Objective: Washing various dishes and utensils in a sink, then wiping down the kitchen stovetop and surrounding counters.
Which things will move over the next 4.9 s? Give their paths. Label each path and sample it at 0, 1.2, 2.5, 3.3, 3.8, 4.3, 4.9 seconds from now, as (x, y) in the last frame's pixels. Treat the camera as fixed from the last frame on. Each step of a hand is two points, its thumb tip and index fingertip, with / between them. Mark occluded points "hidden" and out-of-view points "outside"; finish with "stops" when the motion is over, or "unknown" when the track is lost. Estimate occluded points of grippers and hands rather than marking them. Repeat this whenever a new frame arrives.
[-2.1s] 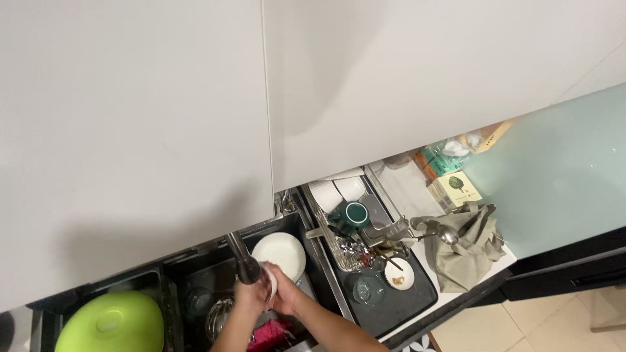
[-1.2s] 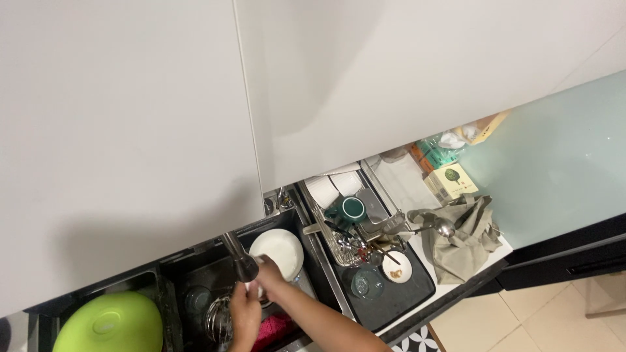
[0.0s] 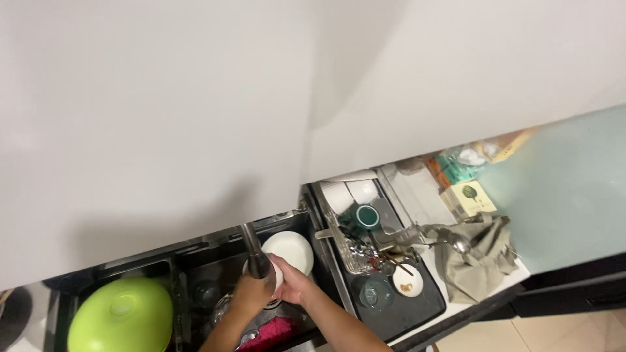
small white bowl: (268, 276) (281, 283) (379, 184) (386, 189) stops
pink dishcloth: (268, 332) (268, 332) (268, 332) (281, 329) hidden hidden (269, 341)
left hand: (271, 271)/(266, 260) (248, 311)/(250, 303) (216, 325)/(213, 323) (269, 342)/(273, 336) (251, 347)/(252, 345) (262, 339)/(257, 325) (259, 347)/(259, 342)
right hand: (271, 253)/(252, 268) (272, 300)/(286, 261) (371, 205)/(383, 165) (272, 314)/(274, 310) (287, 327)/(292, 323) (290, 332)/(293, 328) (285, 319)/(287, 321)

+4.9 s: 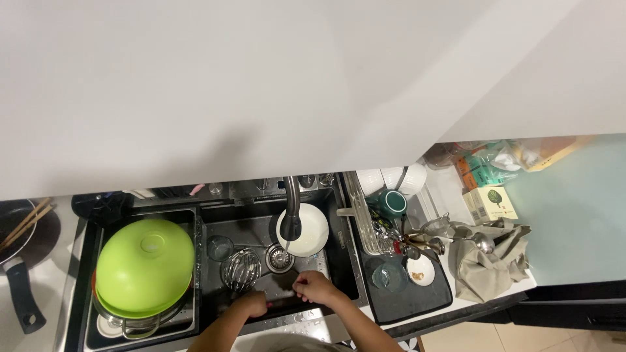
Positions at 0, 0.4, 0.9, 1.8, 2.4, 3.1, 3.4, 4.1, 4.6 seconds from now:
pink dishcloth: (267, 305) (258, 307) (246, 309) (269, 234) (263, 232) (295, 249) (282, 260) (254, 282) (257, 291)
metal spoon: hidden hidden (307, 279) (290, 281) (298, 271) (310, 273) (298, 274) (280, 253) (274, 249)
left hand: (261, 309)/(261, 304) (238, 308)/(236, 302) (245, 309)/(247, 304) (273, 233)/(267, 232) (276, 232)/(264, 234) (287, 259)/(296, 245) (295, 255)/(292, 243) (260, 280)/(255, 280) (265, 288)/(257, 289)
right hand: (294, 286)/(295, 288) (297, 301)/(300, 298) (294, 302)/(298, 299) (282, 266)/(276, 259) (294, 262)/(291, 264) (308, 227)/(292, 251) (288, 237)/(289, 244) (279, 244)/(276, 241) (275, 242)/(269, 238)

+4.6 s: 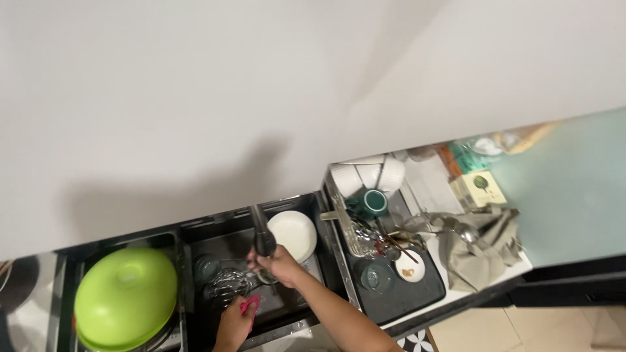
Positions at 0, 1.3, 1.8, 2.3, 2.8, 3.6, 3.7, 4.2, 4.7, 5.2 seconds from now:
pink dishcloth: (249, 305) (224, 302) (239, 285) (255, 266) (285, 244) (283, 247) (283, 247) (280, 245) (243, 245) (258, 274)
metal spoon: (257, 264) (398, 241) hidden hidden hidden hidden hidden hidden hidden hidden
wire mixer whisk: (231, 285) (231, 285) (238, 283) (275, 267) (287, 254) (281, 261) (286, 259) (283, 260) (273, 241) (253, 244)
left hand: (254, 303)/(248, 304) (229, 304)/(218, 301) (246, 301)/(245, 296) (247, 255)/(249, 253) (283, 239)/(273, 236) (266, 240)/(270, 244) (284, 245)/(279, 243) (276, 249)/(267, 239) (263, 257)/(251, 251) (254, 255)/(247, 249)
right hand: (257, 257)/(252, 253) (419, 258)/(403, 234) (297, 288)/(291, 279) (283, 251)/(285, 252) (298, 236)/(288, 246) (303, 229)/(293, 253) (300, 228)/(293, 254) (285, 243)/(278, 247) (275, 243)/(264, 243) (268, 233)/(252, 240)

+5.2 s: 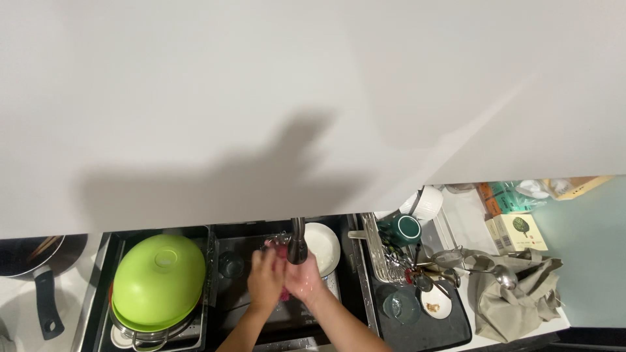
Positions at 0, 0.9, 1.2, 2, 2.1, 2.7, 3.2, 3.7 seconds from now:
pink dishcloth: (282, 278) (286, 279) (272, 271) (290, 269) (285, 271) (290, 272) (307, 283) (270, 281)
wire mixer whisk: (282, 247) (291, 267) (293, 273) (297, 277) (296, 273) (307, 265) stops
left hand: (280, 258)/(275, 251) (285, 267)/(282, 262) (260, 265)/(264, 259) (293, 265)/(288, 265) (289, 256)/(284, 258) (284, 257)/(284, 254) (309, 264)/(303, 264) (253, 257)/(260, 265)
right hand: (297, 238)/(281, 243) (300, 254)/(283, 259) (302, 257)/(295, 256) (310, 242)/(300, 269) (293, 256)/(295, 252) (327, 248)/(314, 263) (318, 246)/(307, 264) (329, 250)/(323, 251)

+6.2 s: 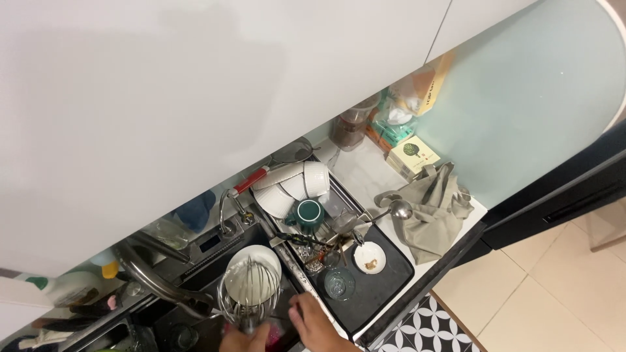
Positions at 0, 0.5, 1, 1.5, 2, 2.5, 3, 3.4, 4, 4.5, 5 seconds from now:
pink dishcloth: (274, 342) (274, 342) (274, 342) (274, 342) (274, 342) outside (140, 331) (178, 340) (173, 344) (190, 326) (200, 340)
small clear glass: (182, 337) (182, 337) (182, 337) (182, 337) (250, 327) (236, 316) (241, 313) (240, 310) (235, 314) hidden hidden
right hand: (292, 310)/(294, 299) (283, 339)/(287, 331) (283, 340)/(282, 330) (278, 342)/(280, 337) (232, 315)/(229, 332) (216, 302)/(217, 302) (220, 309)/(218, 314) (215, 302)/(212, 307) (207, 340)/(201, 300) (220, 329)/(199, 302) (225, 331)/(209, 313)

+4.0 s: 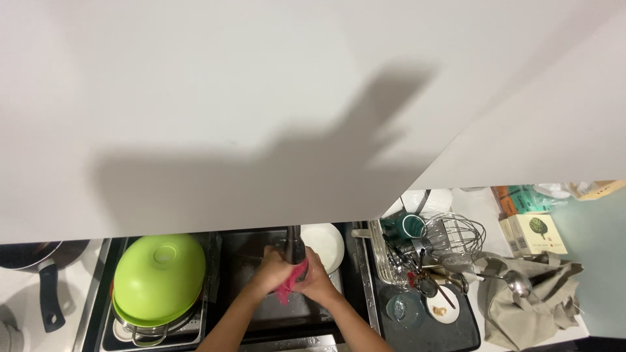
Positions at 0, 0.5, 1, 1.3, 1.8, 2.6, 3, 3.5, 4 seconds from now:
pink dishcloth: (291, 279) (296, 270) (291, 285) (299, 267) (298, 272) (271, 266) (276, 277) (290, 294) (269, 292)
small clear glass: (297, 275) hidden hidden hidden hidden (282, 271) (284, 291) (292, 274) (309, 275)
left hand: (293, 260)/(289, 255) (303, 290)/(305, 279) (300, 276)/(300, 271) (305, 268)/(299, 257) (296, 259)/(293, 255) (271, 242)/(276, 240) (274, 256)/(278, 260) (282, 299)/(294, 292) (315, 310)/(300, 265)
right hand: (284, 286)/(294, 249) (296, 283)/(290, 249) (293, 286)/(289, 263) (301, 250)/(301, 253) (302, 253)/(286, 256) (290, 252)/(281, 254) (273, 287)/(274, 277) (292, 293)/(281, 266) (305, 269)/(316, 260)

